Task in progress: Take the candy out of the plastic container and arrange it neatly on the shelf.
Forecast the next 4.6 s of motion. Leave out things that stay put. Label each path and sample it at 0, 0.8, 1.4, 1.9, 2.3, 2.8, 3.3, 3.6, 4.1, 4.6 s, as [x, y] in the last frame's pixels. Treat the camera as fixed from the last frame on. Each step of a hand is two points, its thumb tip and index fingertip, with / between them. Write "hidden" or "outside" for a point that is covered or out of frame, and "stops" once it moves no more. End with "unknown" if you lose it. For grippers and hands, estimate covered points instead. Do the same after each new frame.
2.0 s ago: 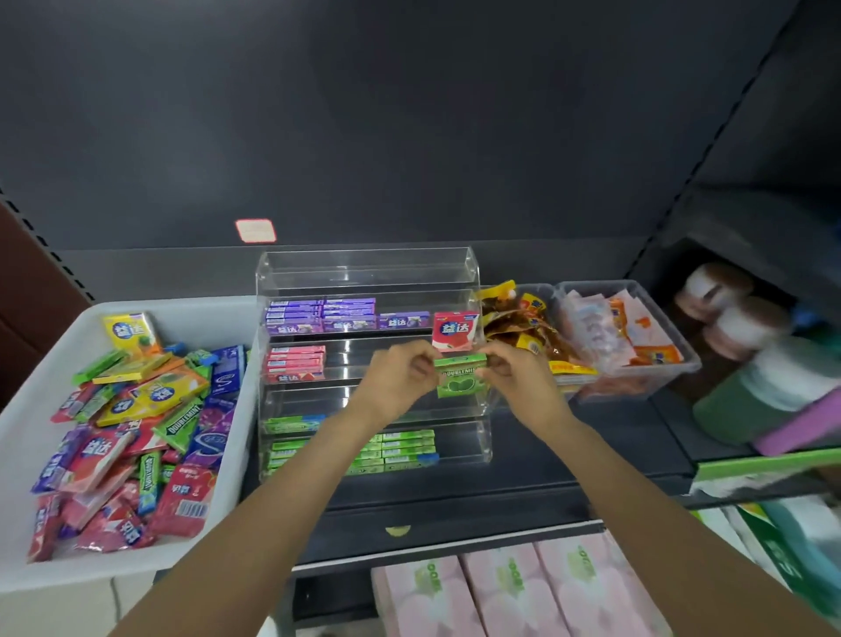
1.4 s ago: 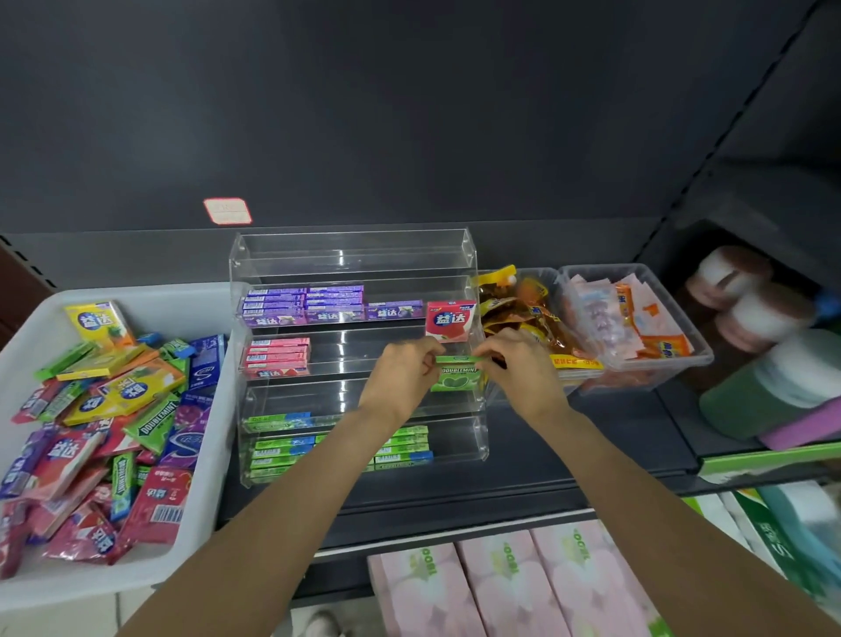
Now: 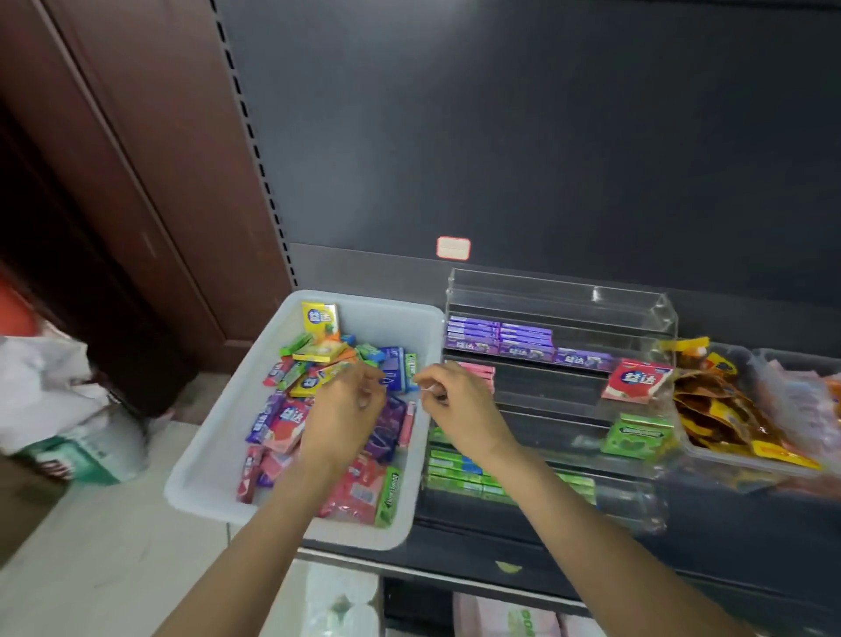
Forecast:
green Doublemint gum box: hidden [351, 407] [364, 376] [373, 370] [438, 373] [625, 434] [630, 437] [626, 440] [627, 437] [632, 442]
yellow Extra gum box: [319, 351] [319, 351] [328, 349] [331, 347] [400, 346] [562, 392] [561, 413] [570, 420] [584, 426] [606, 417]
left hand: [377, 387]/[383, 376] [304, 426]/[308, 391] [307, 366]/[320, 336] [305, 341]/[317, 324] [377, 331]/[388, 326] [558, 375]/[565, 369] [561, 397]/[566, 395] [572, 406]/[576, 398] [585, 407]/[591, 411] [608, 400]/[603, 389]
right hand: [422, 389]/[411, 377] [329, 420]/[354, 378] [341, 367]/[363, 360] [374, 349]/[376, 337] [442, 362]/[441, 347] [632, 420]/[623, 399] [641, 425]/[626, 411] [640, 424]/[627, 410] [643, 425]/[637, 411] [638, 428]/[634, 391]

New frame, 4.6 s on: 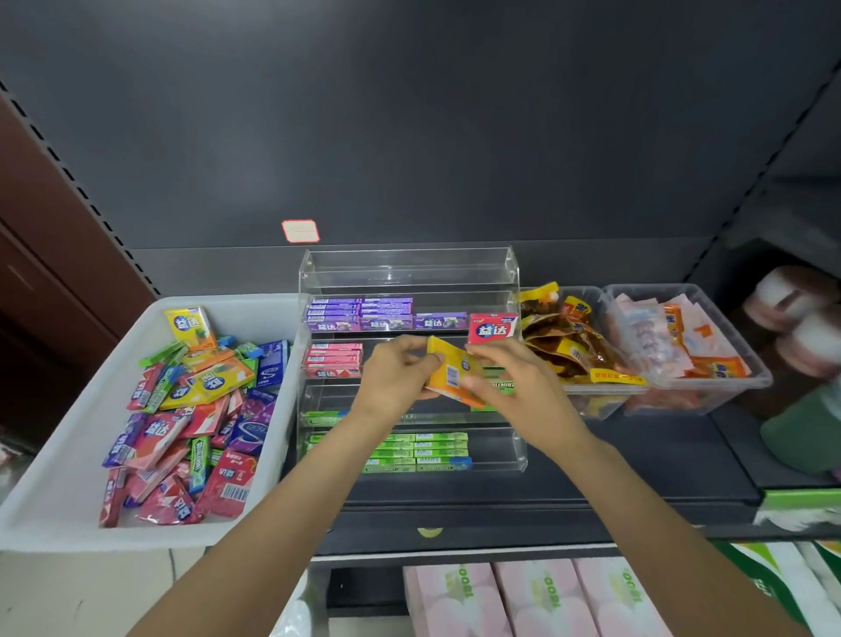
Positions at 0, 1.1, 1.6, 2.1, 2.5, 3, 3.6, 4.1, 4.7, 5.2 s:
yellow Extra gum box: [455, 372] [495, 334] [492, 340] [487, 341] [487, 341] [497, 333] stops
yellow Extra gum box: [219, 378] [219, 378] [219, 378] [219, 378] [219, 378] [219, 378] [217, 381] [213, 374] [370, 321] [475, 340]
left hand: [439, 354]/[438, 345] [479, 323]/[478, 311] [474, 326]/[472, 304] [470, 327]/[472, 309] [464, 322]/[465, 312] [267, 341]/[275, 332] [177, 389]/[187, 365] [184, 361]/[183, 341] [342, 307]/[345, 293] [465, 325]/[470, 315]
right hand: [462, 376]/[465, 342] [513, 329]/[514, 315] [517, 329]/[517, 313] [499, 329]/[499, 309] [496, 328]/[494, 307] [317, 343]/[307, 331] [209, 385]/[208, 353] [205, 372]/[212, 341] [374, 314]/[376, 310] [525, 325]/[510, 303]

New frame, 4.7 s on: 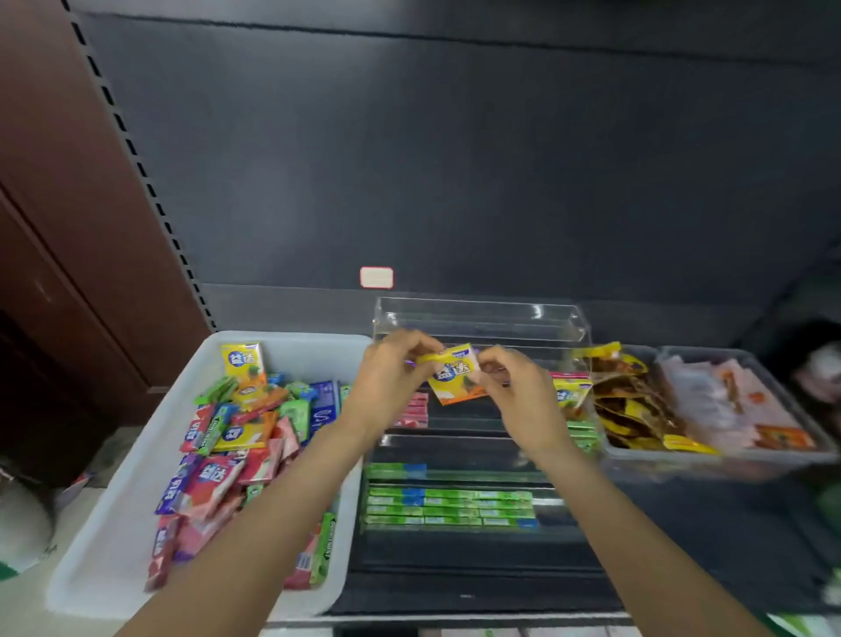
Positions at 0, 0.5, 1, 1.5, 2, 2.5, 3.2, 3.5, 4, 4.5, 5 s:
yellow Extra gum box: [453, 374] [547, 397] [560, 402] [563, 403] stops
green and blue gum stick pack: [217, 428] [217, 428] [217, 428] [217, 428] [217, 428] [217, 428] [238, 416] [239, 398] [236, 400] [339, 421] [378, 435]
green and blue gum stick pack: [301, 390] [301, 390] [301, 390] [301, 390] [301, 390] [301, 390] [301, 390] [303, 388] [293, 390] [387, 425] [450, 447]
left hand: [438, 363]/[440, 349] [545, 384]/[549, 373] [564, 386]/[541, 363] [547, 381]/[541, 369] [348, 407]/[351, 400] [207, 449]/[206, 412] [223, 433]/[235, 405] [231, 410]/[230, 381] [229, 414]/[225, 383] [339, 443]/[329, 422] [373, 450]/[375, 434]
right hand: [469, 372]/[469, 367] [605, 387]/[587, 363] [587, 391]/[579, 367] [581, 386]/[577, 358] [405, 395]/[392, 382] [250, 447]/[245, 409] [291, 415]/[289, 387] [300, 391]/[312, 380] [296, 400]/[299, 387] [393, 437]/[389, 425] [464, 451]/[453, 437]

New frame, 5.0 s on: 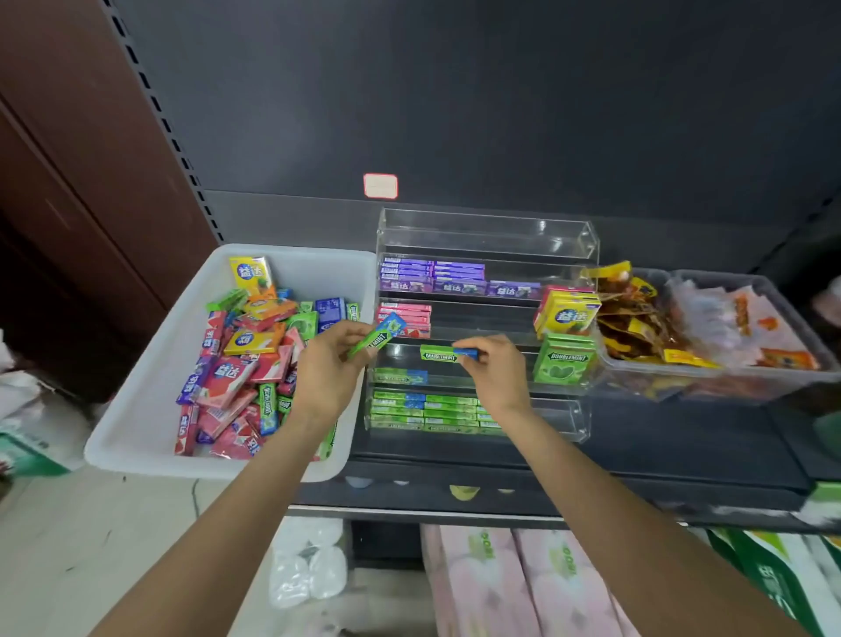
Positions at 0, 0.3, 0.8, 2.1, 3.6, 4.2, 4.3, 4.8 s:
green and blue gum stick pack: [377, 336] [357, 333] [359, 332] [398, 360] stops
green and blue gum stick pack: [448, 353] [410, 366] [398, 368] stops
green Doublemint stick pack: [226, 301] [226, 301] [226, 301] [226, 301] hidden [261, 305] stops
left hand: [372, 348]/[374, 333] [351, 346]/[350, 330] [353, 344]/[353, 328] [368, 351]/[356, 320] [221, 319]/[230, 279] [232, 306]/[244, 288] [234, 310]/[245, 295] [237, 311]/[244, 297]
right hand: [462, 358]/[451, 345] [433, 365]/[414, 359] [407, 363]/[401, 357] [421, 358]/[412, 350] [255, 339]/[265, 298] [300, 314]/[306, 293] [300, 310]/[305, 292] [286, 317]/[299, 306]

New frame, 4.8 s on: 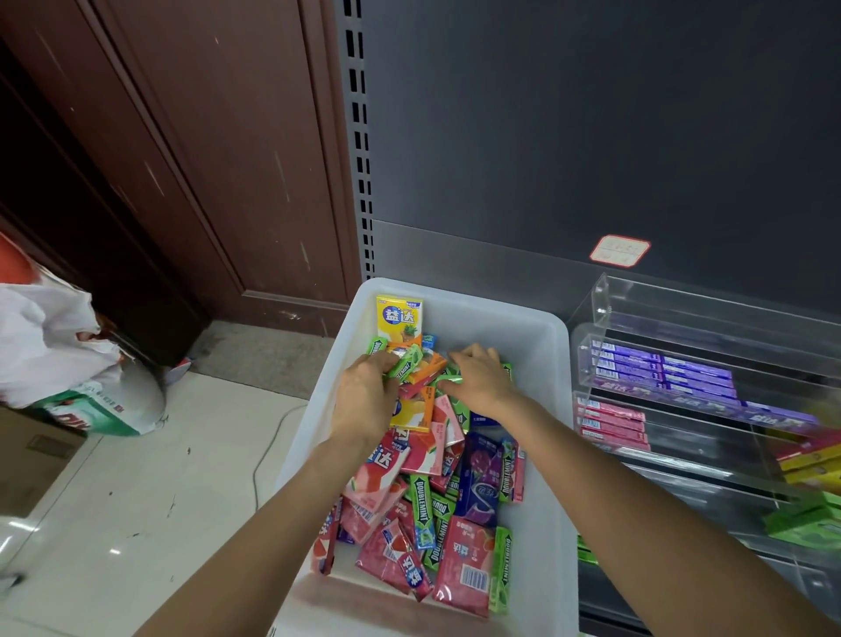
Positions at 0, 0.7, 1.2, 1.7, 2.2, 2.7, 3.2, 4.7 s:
green Doublemint stick pack: [406, 363] [404, 372] [411, 371] [530, 415] [643, 491] [638, 480] [629, 483] [669, 523]
green Doublemint stick pack: [451, 373] [451, 378] [463, 367] [594, 424] [689, 498] [641, 484] [617, 474] [601, 468]
left hand: [389, 374]/[394, 352] [386, 382]/[391, 362] [389, 381]/[397, 357] [504, 417]/[512, 402] [606, 487]/[627, 477] [609, 479]/[617, 463] [600, 484]/[610, 466] [617, 520]/[635, 475]
right hand: [435, 379]/[443, 359] [441, 383]/[451, 373] [465, 351]/[461, 339] [622, 423]/[623, 406] [717, 508]/[714, 493] [685, 502]/[678, 481] [653, 501]/[646, 486] [685, 533]/[668, 503]

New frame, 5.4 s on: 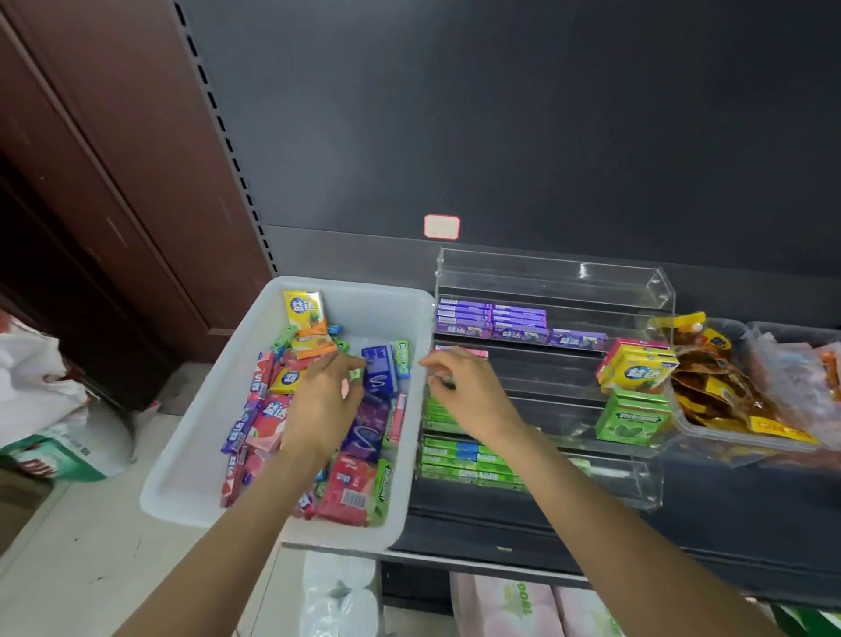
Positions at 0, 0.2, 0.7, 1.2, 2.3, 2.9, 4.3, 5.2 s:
yellow Extra gum box: [304, 309] [304, 309] [304, 309] [304, 309] [298, 310] [394, 317] [592, 393] [646, 399]
green and blue gum stick pack: [282, 340] [282, 340] [282, 340] [298, 340] [280, 324] [352, 321] [509, 421] hidden
left hand: [355, 378]/[361, 360] [302, 366]/[307, 347] [303, 359]/[301, 329] [290, 388]/[300, 365] [256, 327]/[266, 308] [330, 327]/[342, 308] [503, 413]/[514, 408] [614, 401]/[619, 372]
right hand: [427, 375]/[416, 360] [368, 356]/[359, 341] [331, 367]/[341, 339] [330, 369]/[319, 334] [302, 308]/[307, 312] [404, 311]/[402, 295] [616, 389]/[616, 373] [675, 400]/[672, 381]

